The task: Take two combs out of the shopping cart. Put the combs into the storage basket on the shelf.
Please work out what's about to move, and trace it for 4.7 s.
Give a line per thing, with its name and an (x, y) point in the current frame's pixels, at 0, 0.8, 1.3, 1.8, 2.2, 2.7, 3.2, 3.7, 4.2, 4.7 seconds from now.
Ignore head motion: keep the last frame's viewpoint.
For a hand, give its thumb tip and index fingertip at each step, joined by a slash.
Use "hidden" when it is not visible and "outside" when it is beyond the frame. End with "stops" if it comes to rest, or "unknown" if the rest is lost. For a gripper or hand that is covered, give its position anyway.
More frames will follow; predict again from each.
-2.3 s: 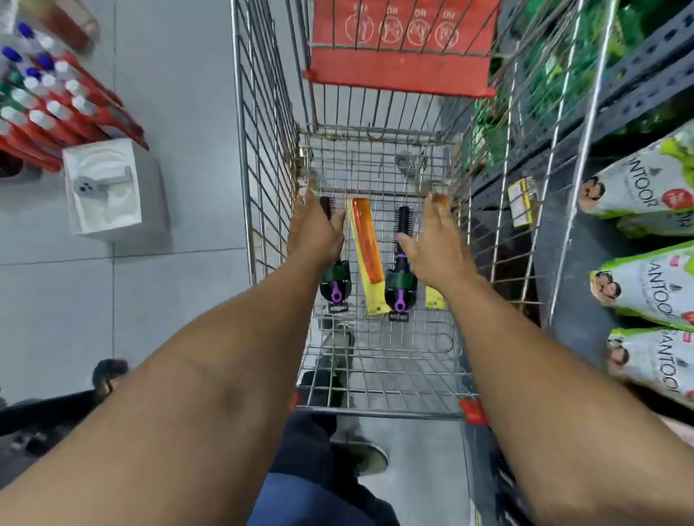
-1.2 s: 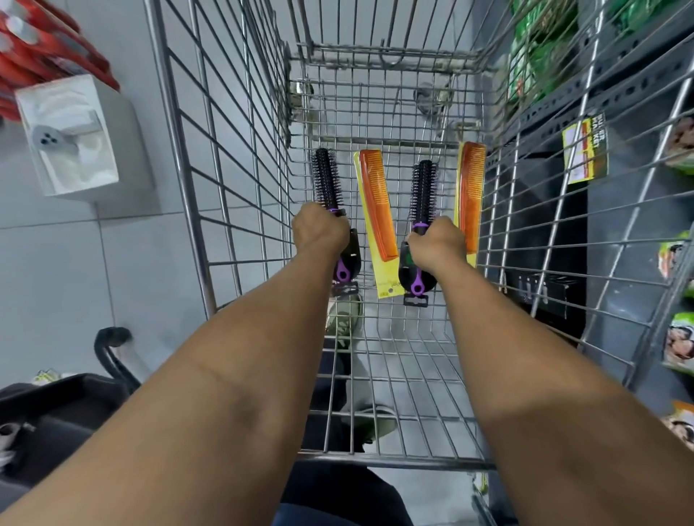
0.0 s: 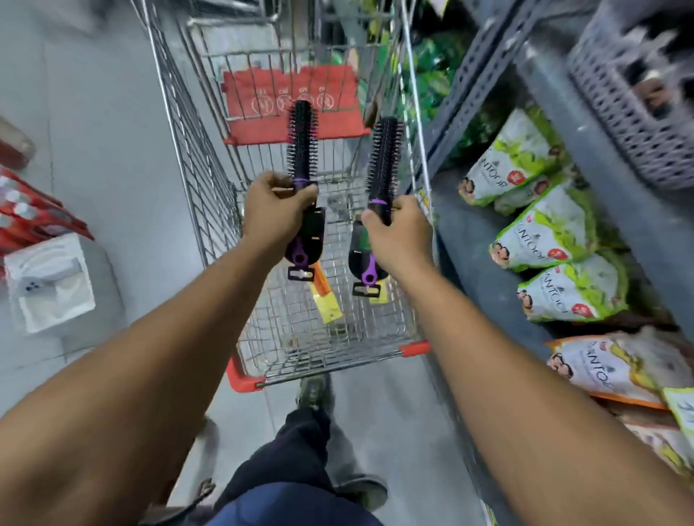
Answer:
black and purple round hairbrush: (303, 187) hidden hidden outside outside outside outside outside outside outside
black and purple round hairbrush: (378, 204) outside outside outside outside outside outside outside outside outside
left hand: (317, 185)/(295, 187) outside outside outside outside outside outside outside outside outside
right hand: (367, 205)/(380, 206) outside outside outside outside outside outside outside outside outside

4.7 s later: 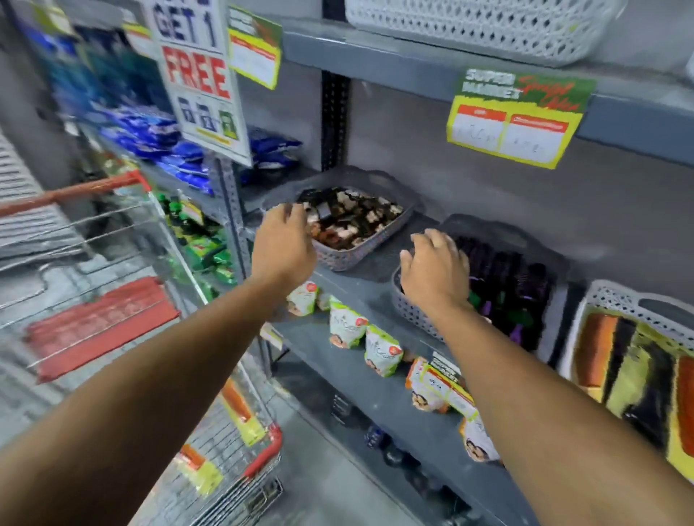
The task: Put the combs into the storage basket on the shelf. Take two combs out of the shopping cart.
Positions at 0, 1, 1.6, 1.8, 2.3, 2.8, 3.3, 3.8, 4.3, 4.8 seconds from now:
orange comb on yellow card: (191, 463) (191, 463) (191, 463) (191, 463) (188, 461) (181, 464) (167, 438) (120, 400) (164, 359) (325, 318)
orange comb on yellow card: (241, 410) (241, 410) (241, 410) (241, 410) (238, 407) (236, 403) (219, 393) (189, 379) (247, 337) (393, 319)
left hand: (302, 227)/(296, 213) (93, 373)/(75, 367) (135, 417)/(124, 430) (152, 426)/(142, 441) (178, 437)/(160, 453) (171, 440)/(167, 447) (148, 416)/(150, 418) (103, 381)/(108, 383) (148, 350)/(159, 341) (320, 301)/(325, 302)
right hand: (405, 252)/(416, 240) (179, 339)/(182, 323) (204, 388)/(207, 374) (211, 405)/(222, 383) (228, 413)/(234, 397) (230, 405)/(234, 396) (209, 384)/(216, 374) (162, 362)/(176, 368) (233, 321)/(240, 314) (398, 299)/(393, 301)

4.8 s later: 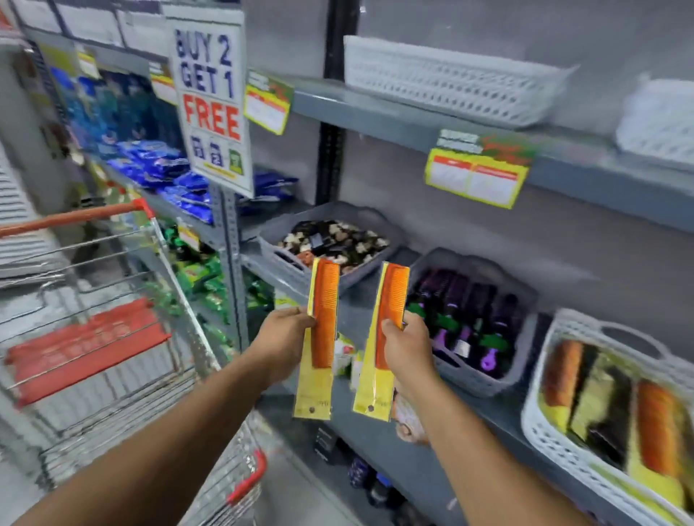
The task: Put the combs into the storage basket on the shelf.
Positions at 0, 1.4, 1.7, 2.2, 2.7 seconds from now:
orange comb on yellow card: (319, 338) (606, 406) (612, 414) (612, 415) (620, 416)
orange comb on yellow card: (383, 341) (688, 442) (659, 441) (664, 445) (667, 445)
left hand: (315, 320)/(321, 321) (622, 382)/(616, 375) (611, 388)/(606, 391) (617, 382)/(610, 384) (630, 390)/(623, 401)
right hand: (388, 320)/(383, 323) outside (674, 429)/(682, 420) (688, 444)/(677, 433) outside/(687, 419)

